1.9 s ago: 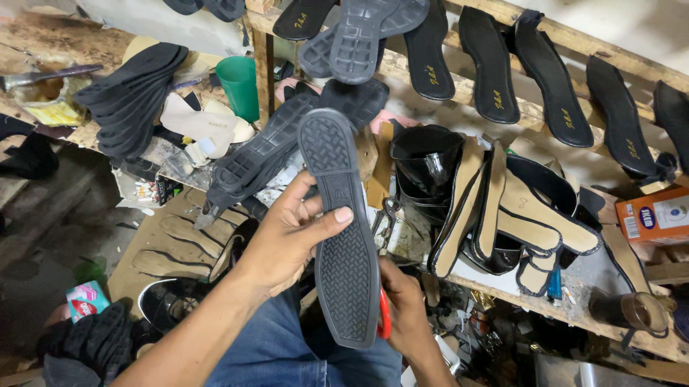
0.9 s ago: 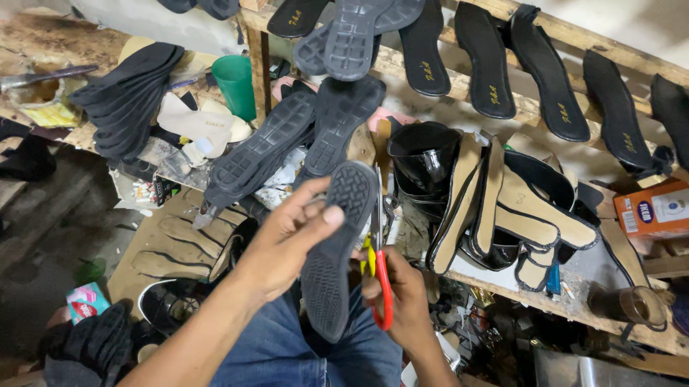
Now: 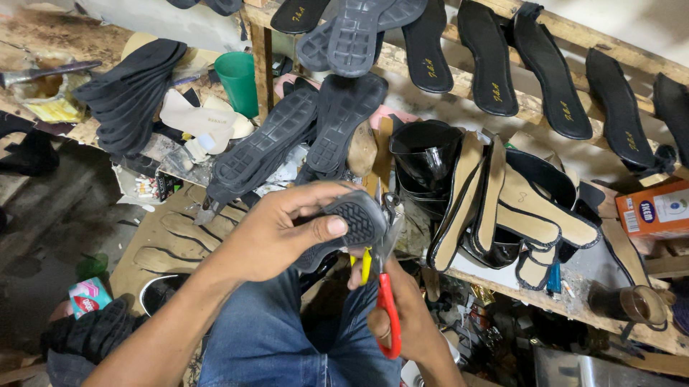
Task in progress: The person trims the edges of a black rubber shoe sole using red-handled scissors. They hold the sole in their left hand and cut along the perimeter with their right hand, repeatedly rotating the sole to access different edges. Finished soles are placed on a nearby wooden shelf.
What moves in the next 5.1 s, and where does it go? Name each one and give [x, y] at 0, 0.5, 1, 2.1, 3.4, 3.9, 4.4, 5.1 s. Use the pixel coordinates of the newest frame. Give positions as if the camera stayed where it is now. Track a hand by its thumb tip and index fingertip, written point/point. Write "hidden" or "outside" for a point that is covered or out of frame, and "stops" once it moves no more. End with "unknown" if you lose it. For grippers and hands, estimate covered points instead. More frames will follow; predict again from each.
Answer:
red and yellow handled scissors: [382, 269] [379, 269] [380, 261] [375, 254] [369, 266] [359, 268] [368, 267] [376, 264]
black rubber shoe sole: [334, 231] [329, 208] [329, 202] [326, 222] [321, 165] [320, 181] [323, 186] [334, 215]
left hand: [339, 227]/[355, 193] [330, 213]/[353, 181] [317, 204]/[356, 176] [327, 240]/[336, 198] [334, 219]/[344, 164] [332, 204]/[334, 156] [346, 229]/[346, 170] [352, 235]/[348, 188]
right hand: [365, 300]/[354, 254] [369, 302]/[362, 265] [377, 288]/[370, 260] [369, 287]/[355, 264] [363, 299]/[354, 272] [364, 309]/[346, 273] [365, 308]/[356, 276] [378, 305]/[358, 274]

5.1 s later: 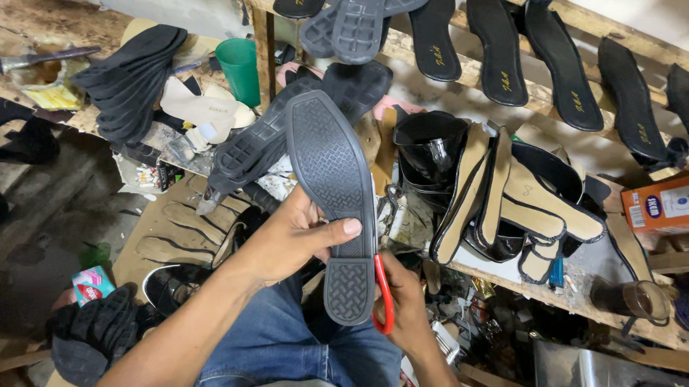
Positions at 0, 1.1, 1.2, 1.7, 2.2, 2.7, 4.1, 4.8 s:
red and yellow handled scissors: [378, 256] [385, 242] [388, 240] [376, 252] [386, 220] [380, 235] [376, 257] [384, 256]
black rubber shoe sole: [339, 204] [327, 201] [313, 180] [347, 109] [341, 107] stops
black rubber shoe sole: [262, 131] [262, 131] [262, 131] [262, 131] [277, 120] [323, 191] [330, 238] [315, 236]
left hand: [354, 226]/[351, 178] [328, 213]/[342, 184] [306, 172]/[325, 172] [359, 131]/[340, 92] [261, 129]/[256, 117] [329, 218]/[328, 168] [349, 223]/[344, 164] [342, 232]/[355, 182]
right hand: [380, 297]/[360, 265] [375, 269]/[366, 257] [379, 267]/[368, 256] [370, 284]/[362, 267] [376, 244]/[364, 233] [339, 265]/[349, 237] [360, 293]/[353, 249] [380, 289]/[356, 255]

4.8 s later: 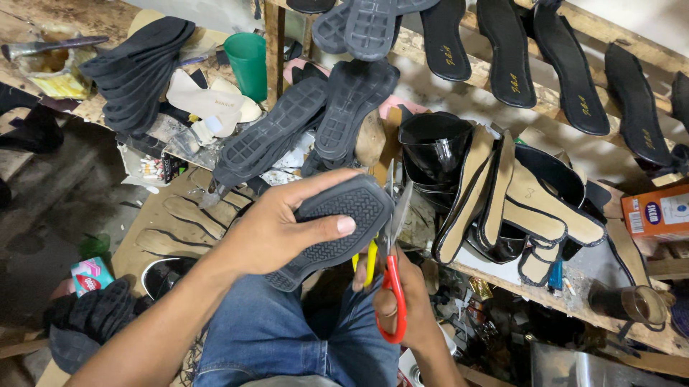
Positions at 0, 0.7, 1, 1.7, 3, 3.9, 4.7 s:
red and yellow handled scissors: [388, 254] [379, 260] [380, 258] [388, 244] [369, 257] [375, 252] [369, 251]
black rubber shoe sole: [326, 231] [302, 207] [302, 214] [294, 186] [300, 130] [332, 154] [342, 167]
left hand: [348, 229]/[361, 179] [321, 216]/[347, 178] [317, 223]/[344, 186] [317, 182]/[320, 148] [334, 191]/[314, 130] [340, 218]/[345, 157] [347, 207]/[352, 156]
right hand: [384, 286]/[360, 253] [379, 296]/[365, 269] [383, 288]/[370, 266] [384, 269]/[379, 256] [364, 294]/[348, 265] [371, 292]/[359, 259] [366, 289]/[354, 257]

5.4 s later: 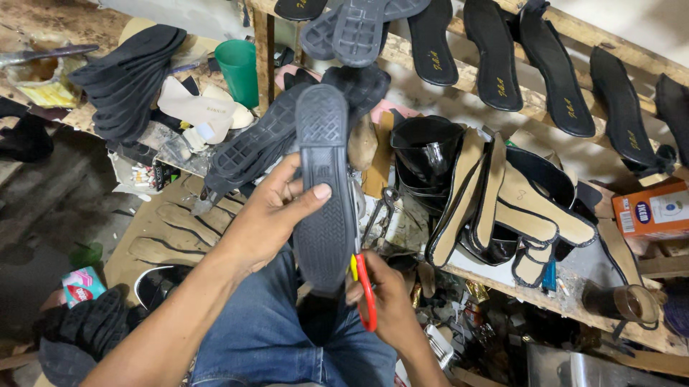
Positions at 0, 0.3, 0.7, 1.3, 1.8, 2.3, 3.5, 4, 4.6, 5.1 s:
red and yellow handled scissors: [358, 254] [362, 253] [367, 251] [366, 255] [370, 258] [373, 255] [371, 255] [370, 255] [362, 256] [372, 267]
black rubber shoe sole: [324, 188] [327, 217] [335, 234] [334, 247] [338, 248] [331, 237] [311, 200] [296, 185] [300, 203] [325, 228]
left hand: [327, 194]/[333, 163] [333, 212]/[337, 178] [339, 230]/[348, 197] [338, 218]/[351, 202] [340, 216]/[351, 197] [337, 216]/[349, 187] [313, 205]/[355, 176] [296, 198]/[352, 178] [309, 207]/[331, 188] [277, 231]/[293, 189]
right hand: [354, 289]/[348, 267] [357, 289]/[349, 277] [356, 280]/[350, 260] [354, 286]/[371, 240] [357, 289]/[358, 245] [365, 292]/[355, 254] [372, 289]/[359, 258] [372, 284]/[362, 256] [369, 282]/[358, 268] [363, 272]/[356, 257]

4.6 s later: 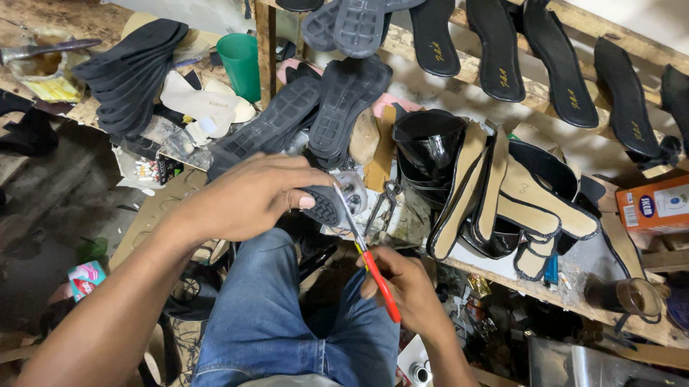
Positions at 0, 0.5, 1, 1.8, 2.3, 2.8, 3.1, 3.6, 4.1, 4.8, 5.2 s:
red and yellow handled scissors: [364, 249] [374, 260] [371, 212] [358, 248] [359, 248] [356, 249] [359, 248] [374, 275] [380, 298] [375, 237] [393, 224]
black rubber shoe sole: [301, 197] [323, 218] [297, 154] [292, 120] [306, 131] [306, 144] [310, 161] [316, 180] [332, 201] [338, 223] [337, 239]
left hand: [311, 200]/[333, 181] [279, 224]/[294, 182] [323, 191]/[316, 144] [325, 183]/[310, 121] [327, 200]/[327, 137] [325, 195]/[321, 146] [322, 185]/[322, 145] [333, 194]/[324, 152] [345, 212]/[338, 171] [345, 233]/[347, 194] [339, 245]/[350, 211]
right hand: [371, 276]/[360, 261] [365, 265]/[357, 251] [372, 234]/[348, 225] [358, 286]/[341, 264] [358, 287]/[347, 257] [351, 279]/[349, 261] [360, 291]/[354, 278] [356, 280]/[346, 260] [352, 276]/[351, 253] [369, 257]/[359, 248] [382, 246]/[369, 234]

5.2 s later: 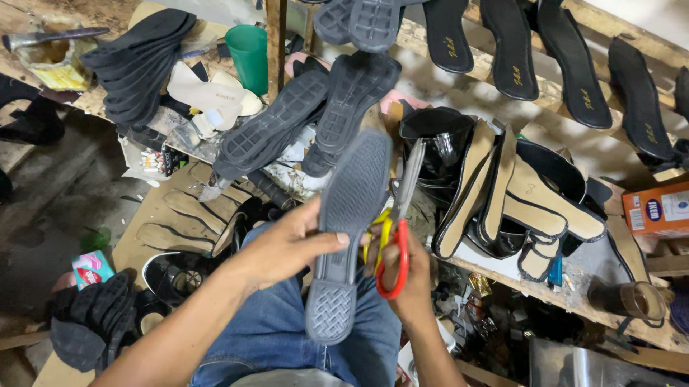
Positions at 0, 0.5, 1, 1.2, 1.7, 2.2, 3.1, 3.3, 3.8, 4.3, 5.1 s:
red and yellow handled scissors: [398, 221] [422, 209] [418, 210] [411, 211] [385, 206] [365, 220] [382, 244] [380, 248] [388, 245] [394, 243] [384, 257]
black rubber shoe sole: [347, 234] [373, 201] [361, 112] [370, 106] [362, 102] stops
black rubber shoe sole: [274, 119] [274, 119] [274, 119] [274, 119] [284, 116] [310, 179] [344, 202] [342, 199] [352, 218] [333, 224] [308, 207]
left hand: [344, 241]/[356, 207] [358, 254]/[349, 181] [354, 121]/[339, 87] [358, 120]/[346, 82] [266, 129]/[254, 103] [317, 198]/[322, 168] [360, 197]/[349, 131] [355, 187]/[349, 132] [365, 205]/[364, 151] [357, 220]/[371, 174] [333, 214]/[363, 179]
right hand: [387, 243]/[374, 230] [387, 219]/[392, 216] [392, 221]/[386, 219] [386, 233]/[388, 226] [376, 241]/[375, 224] [339, 251]/[351, 234] [365, 276]/[361, 255] [361, 272]/[359, 251] [371, 270]/[363, 249] [396, 293]/[363, 245] [385, 294]/[369, 264]

